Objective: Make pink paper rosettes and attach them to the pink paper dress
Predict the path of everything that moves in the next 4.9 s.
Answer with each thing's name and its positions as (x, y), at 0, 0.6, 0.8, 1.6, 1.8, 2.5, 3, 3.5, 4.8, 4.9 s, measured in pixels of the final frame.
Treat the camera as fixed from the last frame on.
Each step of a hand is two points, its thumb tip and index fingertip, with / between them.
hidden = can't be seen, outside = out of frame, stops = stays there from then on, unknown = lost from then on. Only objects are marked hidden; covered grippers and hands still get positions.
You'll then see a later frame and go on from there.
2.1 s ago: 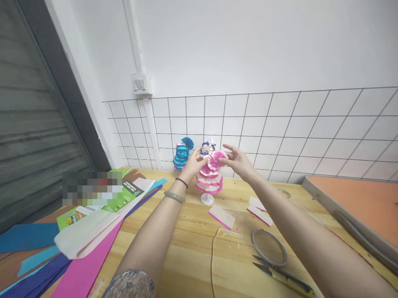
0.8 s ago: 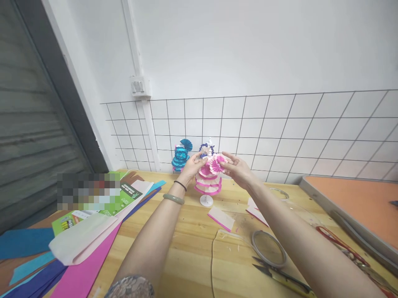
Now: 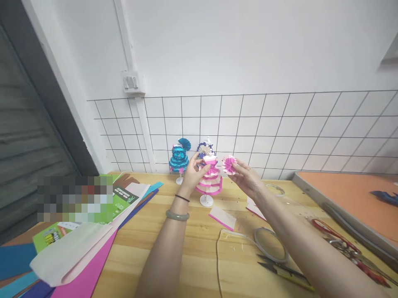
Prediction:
pink and white pleated paper rosette: (229, 165) (223, 162) (220, 163) (216, 161) (211, 161) (206, 159) (205, 160) (205, 161) (227, 169) (225, 167)
left hand: (210, 166)/(199, 152) (212, 169)/(202, 153) (213, 170)/(203, 153) (201, 158)/(191, 146) (214, 164)/(201, 146) (206, 162)/(194, 148) (205, 163)/(194, 149) (206, 163)/(196, 147) (210, 168)/(200, 152) (210, 169)/(200, 152)
right hand: (232, 164)/(232, 159) (226, 163)/(225, 160) (223, 163)/(223, 161) (220, 161)/(221, 156) (216, 161)/(218, 156) (212, 166)/(216, 160) (214, 164)/(218, 157) (216, 162)/(220, 153) (230, 168)/(233, 157) (228, 169)/(231, 155)

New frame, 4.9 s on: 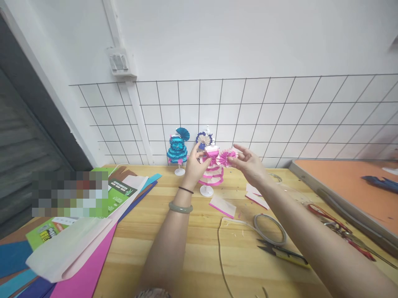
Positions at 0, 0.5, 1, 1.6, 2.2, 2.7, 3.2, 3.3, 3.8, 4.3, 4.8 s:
pink and white pleated paper rosette: (227, 157) (224, 148) (219, 156) (215, 158) (229, 151) (218, 148) stops
right hand: (230, 159)/(233, 144) (227, 148)/(227, 139) (225, 157)/(225, 148) (219, 160)/(223, 150) (230, 152)/(234, 141) (221, 149)/(220, 132) (222, 151)/(218, 132) (222, 151)/(217, 132) (222, 151)/(215, 129) stops

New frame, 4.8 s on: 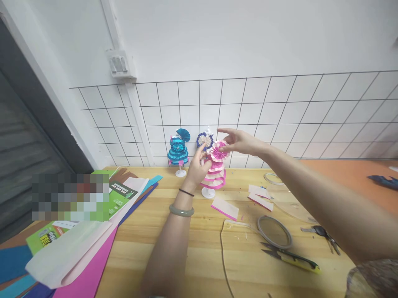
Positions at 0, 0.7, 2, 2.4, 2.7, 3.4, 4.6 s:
right hand: (223, 151)/(216, 130) (222, 151)/(217, 133) (220, 151)/(218, 136) (220, 151)/(217, 137) (220, 151)/(217, 136) (220, 151)/(217, 137) (222, 151)/(216, 141)

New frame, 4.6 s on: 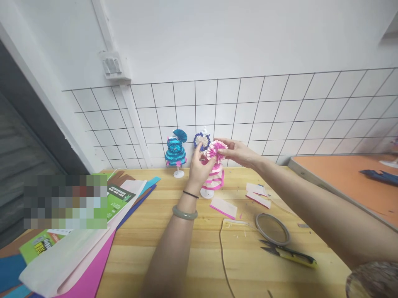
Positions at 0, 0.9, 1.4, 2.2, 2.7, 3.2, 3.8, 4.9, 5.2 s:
right hand: (219, 151)/(213, 140) (218, 149)/(218, 133) (220, 144)/(216, 139) (222, 146)/(216, 141) (216, 143)/(216, 129) (217, 136)/(217, 128) (233, 154)/(231, 149) (217, 154)/(214, 148) (217, 154)/(214, 151)

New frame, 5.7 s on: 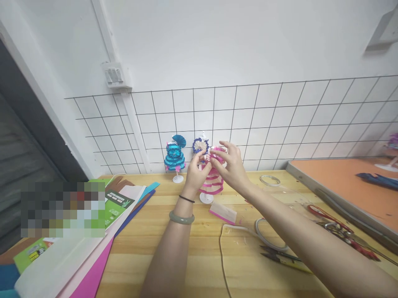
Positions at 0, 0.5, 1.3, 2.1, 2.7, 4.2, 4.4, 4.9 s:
left hand: (212, 162)/(207, 151) (214, 163)/(206, 150) (214, 163)/(206, 150) (213, 162)/(206, 149) (213, 163)/(207, 150) (214, 162)/(198, 147) (208, 156)/(194, 145) (225, 155)/(208, 139)
right hand: (214, 159)/(210, 152) (227, 165)/(223, 157) (224, 165)/(220, 160) (231, 165)/(226, 159) (213, 161)/(211, 155) (260, 223)/(250, 215) (273, 287)/outside (280, 287)/outside

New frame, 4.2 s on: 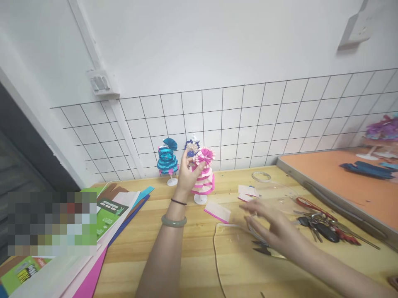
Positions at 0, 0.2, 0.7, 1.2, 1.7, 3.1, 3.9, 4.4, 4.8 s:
pink and white pleated paper rosette: (206, 156) (206, 156) (206, 156) (206, 156) (204, 156) (190, 158) (173, 162) stops
pink tiered paper dress on a white stand: (203, 176) (204, 176) (208, 174) (210, 175) (208, 175) (199, 177) (188, 184) stops
left hand: (203, 163)/(188, 149) (197, 158)/(183, 148) (213, 156)/(196, 141) (216, 159)/(201, 142) (209, 161)/(203, 140) (192, 150)/(189, 151) (181, 156)/(180, 149) (184, 154)/(181, 147) (185, 153)/(179, 144)
right hand: (248, 220)/(239, 212) (261, 280)/outside (269, 279)/(261, 291) (272, 280)/(264, 291) (274, 282)/(266, 293) (272, 286)/(264, 294) (274, 292)/(264, 297) stops

